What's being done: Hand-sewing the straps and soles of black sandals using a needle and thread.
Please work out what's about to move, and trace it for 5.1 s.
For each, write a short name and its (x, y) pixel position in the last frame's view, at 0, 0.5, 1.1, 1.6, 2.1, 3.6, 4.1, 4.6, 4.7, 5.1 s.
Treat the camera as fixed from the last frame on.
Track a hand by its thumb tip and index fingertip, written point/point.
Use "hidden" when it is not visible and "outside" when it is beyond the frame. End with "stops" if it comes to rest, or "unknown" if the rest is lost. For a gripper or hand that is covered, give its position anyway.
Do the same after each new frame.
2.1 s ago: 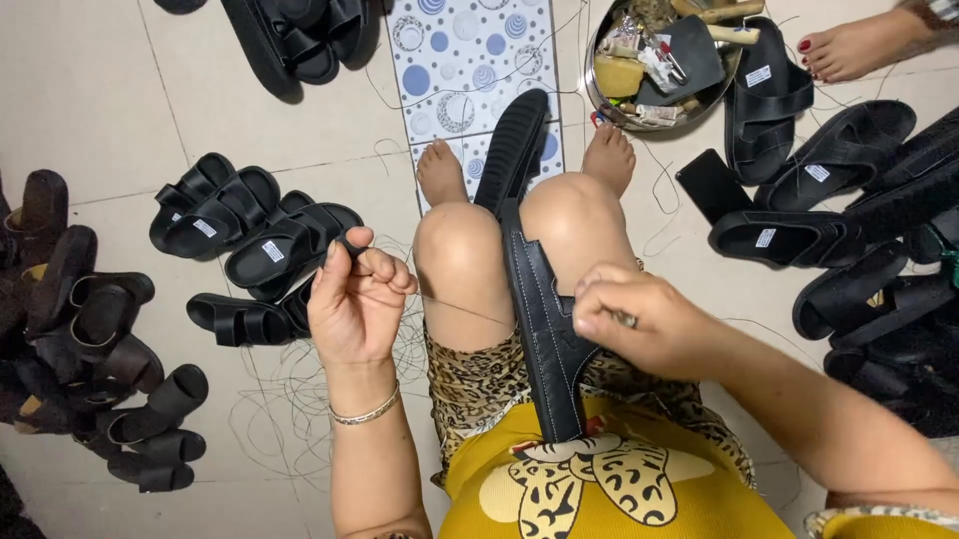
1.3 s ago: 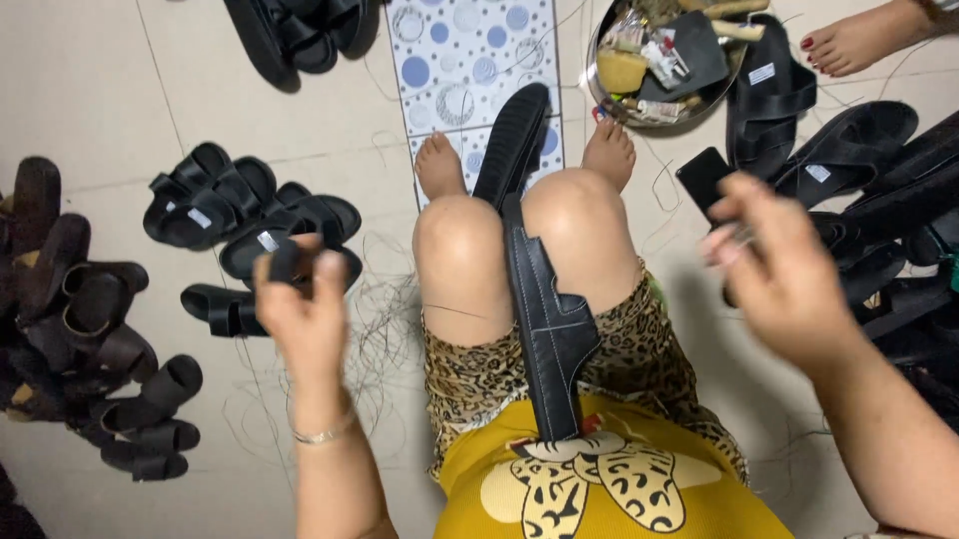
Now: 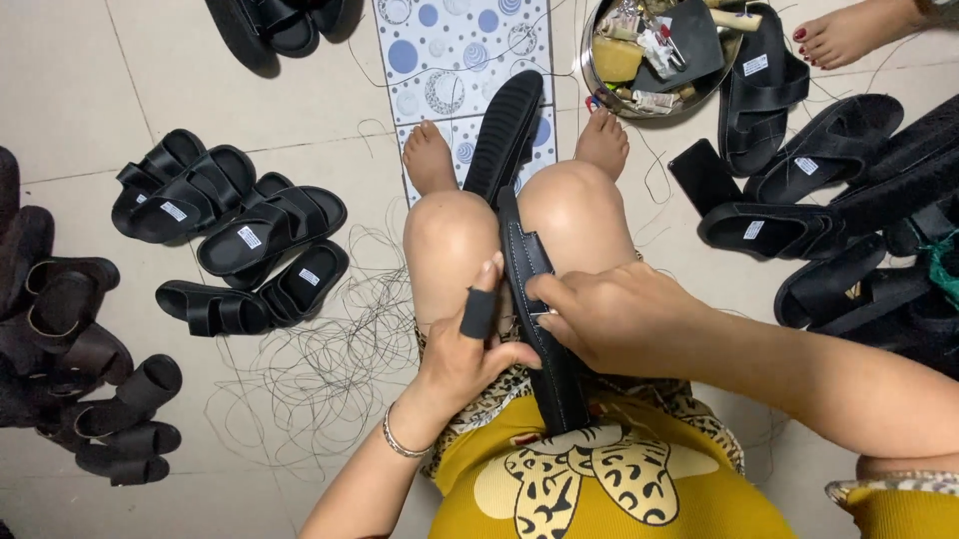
wooden-handled sewing awl: (584, 310) (584, 319) (631, 312) (569, 353) hidden (608, 304) (584, 301) (608, 316) stops
thin dark sewing thread: (517, 318) (506, 317) (576, 313) (507, 340) (617, 280) (603, 283) (596, 254) (489, 324) (482, 320) (482, 320)
left hand: (549, 360)/(492, 244) (510, 331)/(513, 309) (576, 337)/(558, 347) (465, 412)/(484, 408) (496, 378)/(522, 380) (528, 363)/(509, 253) (543, 356)/(518, 247) (426, 354)/(433, 292) (552, 403)/(580, 376) (539, 409)/(588, 393)
right hand: (548, 318)/(547, 295) (564, 330)/(543, 285) (600, 328)/(601, 325) (541, 357)/(531, 351) (682, 250)/(685, 244) (620, 332)/(566, 309) (566, 316)/(549, 289) (623, 379)/(638, 396) (533, 484)/(531, 464) (486, 538)/(525, 491)

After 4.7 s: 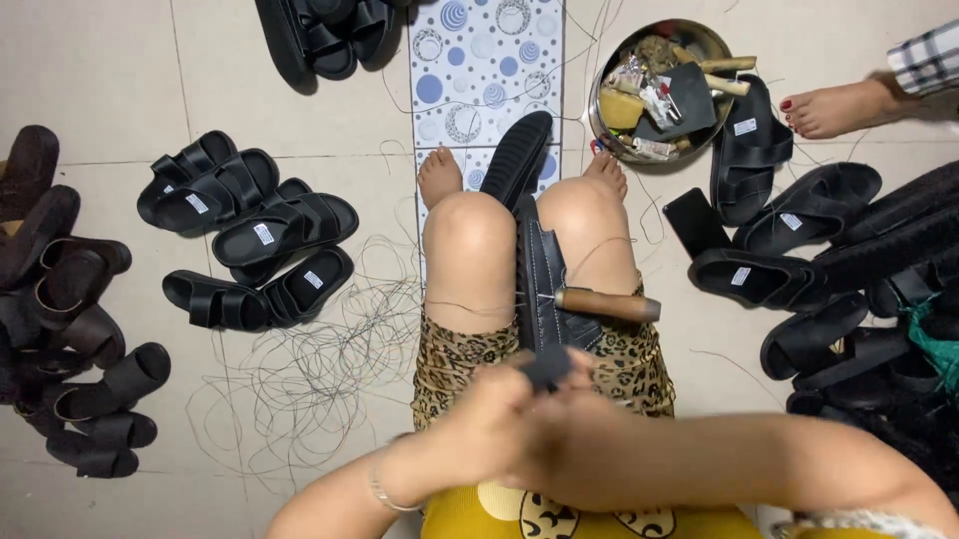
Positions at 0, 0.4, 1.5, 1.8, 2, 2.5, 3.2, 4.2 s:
black sandal with white stitching: (548, 311) (548, 311) (548, 311) (565, 322) (560, 321) (546, 310) (567, 339) (567, 339)
wooden-handled sewing awl: (602, 304) (602, 304) (619, 300) (648, 296) (637, 323) (608, 292) hidden hidden
thin dark sewing thread: (487, 310) (487, 310) (511, 303) (594, 294) (609, 279) (572, 289) (631, 333) (512, 335)
left hand: (548, 396)/(576, 372) (536, 398)/(582, 388) (504, 321)/(502, 286) (565, 385)/(528, 299) (580, 394)/(523, 308) (564, 382)/(514, 303) (487, 405)/(502, 415) (385, 237)/(379, 209)
right hand: (524, 485)/(523, 466) (477, 526)/(517, 485) (635, 330)/(596, 281) (615, 306)/(612, 316) (603, 349)/(611, 357) (591, 293)/(597, 287) (904, 245)/(924, 227) (692, 336)/(680, 297)

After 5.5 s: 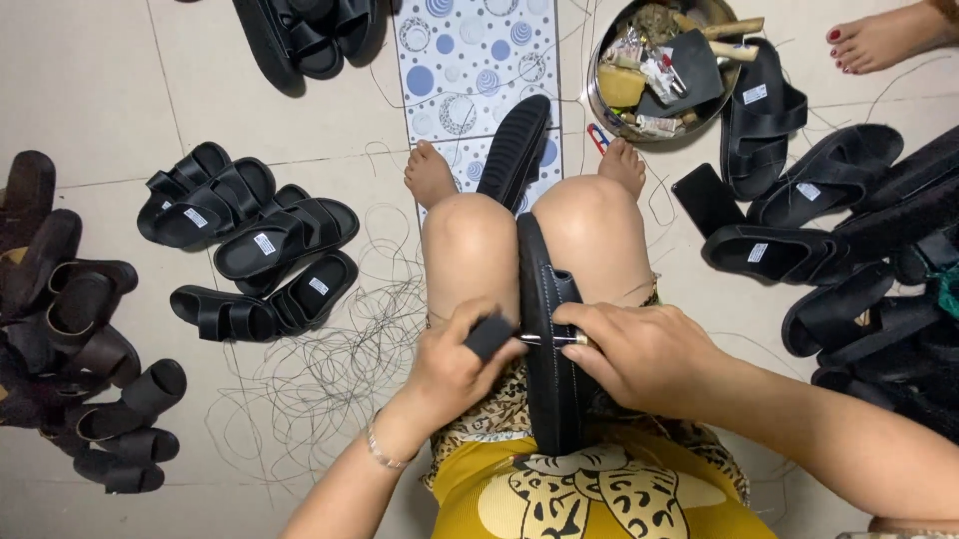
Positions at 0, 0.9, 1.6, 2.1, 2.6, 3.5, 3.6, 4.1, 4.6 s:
wooden-handled sewing awl: (581, 338) (641, 329) (577, 374) outside (642, 394) (619, 329) (617, 328) (588, 325) (579, 333)
thin dark sewing thread: (518, 337) (571, 339) (518, 344) (599, 346) (494, 289) (631, 287) (629, 286) (576, 309) (527, 330)
left hand: (522, 342)/(510, 313) (524, 372)/(532, 351) (473, 381)/(490, 391) (499, 417)/(497, 438) (401, 158)/(426, 129) (539, 370)/(529, 263) (542, 371)/(529, 265) (548, 364)/(525, 251) (547, 359)/(535, 362)
right hand: (574, 345)/(557, 311) (603, 353)/(612, 361) (560, 387)/(541, 380) (832, 286)/(804, 259) (648, 437)/(626, 434) (612, 360)/(568, 328) (611, 357)/(567, 327) (560, 322)/(551, 305) (577, 342)/(559, 306)

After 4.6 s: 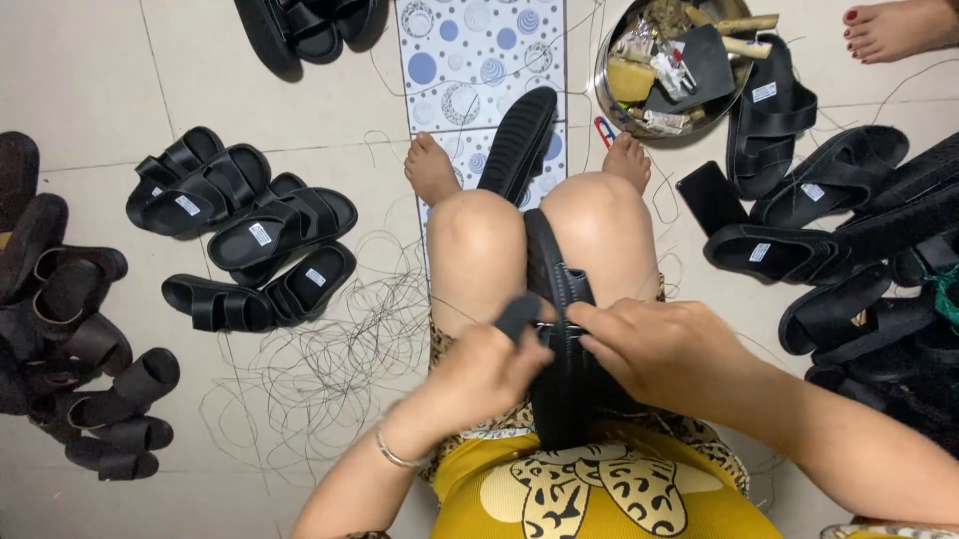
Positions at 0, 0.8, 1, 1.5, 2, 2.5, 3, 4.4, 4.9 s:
wooden-handled sewing awl: (587, 328) (685, 293) (720, 269) (687, 293) (627, 343) outside (644, 360) (605, 317) (601, 320)
thin dark sewing thread: (533, 323) (592, 315) (604, 323) (586, 319) (546, 330) (646, 290) (529, 270) hidden (533, 322)
left hand: (554, 353)/(541, 356) (581, 356)/(570, 368) (583, 372)/(572, 381) (589, 355)/(580, 370) (553, 457)/(540, 467) (511, 367)/(479, 404) (509, 175)/(521, 154) (560, 349)/(547, 259) (507, 341)/(514, 339)
right hand: (585, 337)/(567, 300) (667, 288)/(654, 294) (665, 277)/(693, 211) (662, 289)/(650, 303) (600, 359)/(569, 353) (953, 149)/(956, 125) (629, 398)/(618, 392) (605, 335)/(586, 301) (592, 327)/(574, 285)

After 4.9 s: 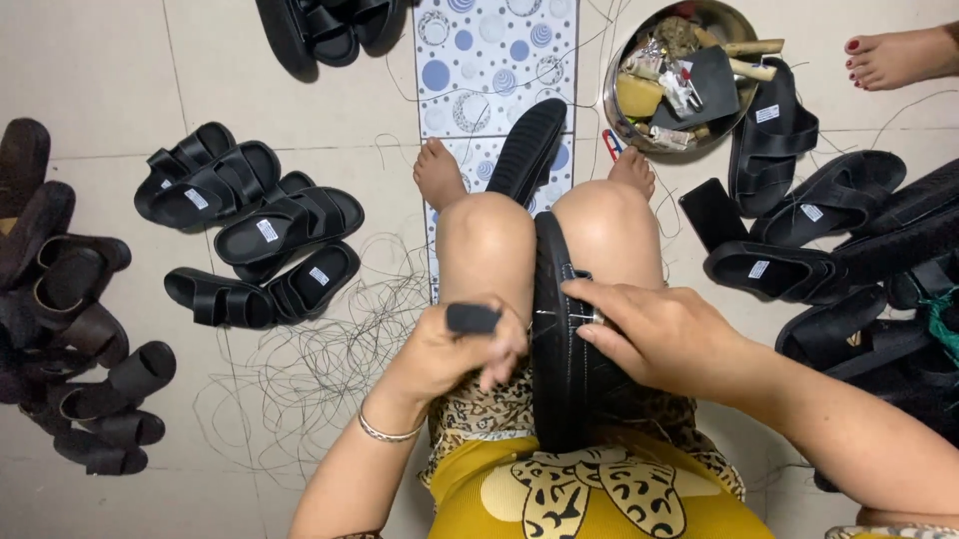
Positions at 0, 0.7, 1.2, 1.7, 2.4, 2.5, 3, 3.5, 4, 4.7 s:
wooden-handled sewing awl: (598, 319) (647, 289) (655, 320) (648, 338) (626, 326) (618, 304) (694, 303) (618, 326) outside (792, 251)
thin dark sewing thread: (530, 320) (578, 301) (570, 313) (567, 311) (563, 335) (557, 331) (600, 330) (550, 327) (643, 293) (514, 280)
left hand: (504, 339)/(512, 337) (564, 387)/(551, 385) (586, 346)/(579, 356) (578, 378)/(560, 389) (565, 398)/(558, 407) (559, 388)/(556, 398) (550, 390)/(548, 399) (551, 389)/(550, 398) (508, 359)/(518, 371) (404, 116)/(432, 129)
right hand: (589, 326)/(572, 284) (618, 302)/(613, 308) (619, 329)/(605, 313) (606, 350)/(614, 357) (597, 324)/(582, 340) (593, 302)/(562, 303) (691, 294)/(662, 310) (587, 335)/(560, 329) (936, 153)/(952, 136) (581, 337)/(592, 357)

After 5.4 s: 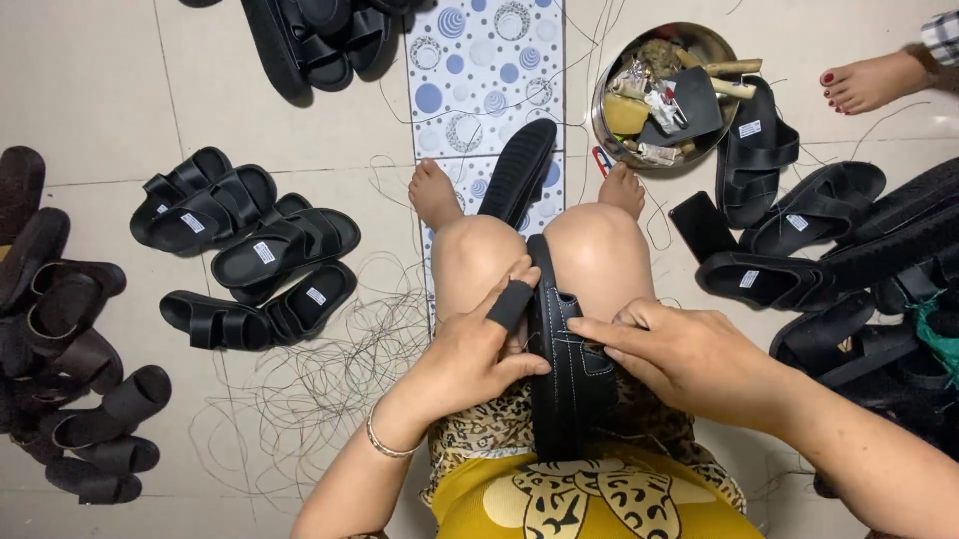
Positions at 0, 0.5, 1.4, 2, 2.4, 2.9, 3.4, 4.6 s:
wooden-handled sewing awl: (629, 332) (623, 330) (636, 336) (669, 296) (666, 315) (626, 317) (615, 317) (625, 308)
thin dark sewing thread: (557, 332) (551, 331) (538, 328) (582, 329) (583, 344) (542, 322) (542, 318) (555, 330)
left hand: (541, 371)/(532, 271) (549, 369)/(538, 278) (509, 335)/(512, 301) (556, 382)/(550, 384) (549, 381)/(553, 386) (568, 380)/(561, 392) (575, 377)/(568, 388) (596, 355)/(573, 367)
right hand: (623, 358)/(578, 330) (620, 358)/(577, 316) (637, 353)/(580, 303) (630, 315)/(637, 327) (639, 332)/(643, 351) (586, 328)/(587, 333) (578, 336)/(581, 348) (596, 316)/(588, 298)

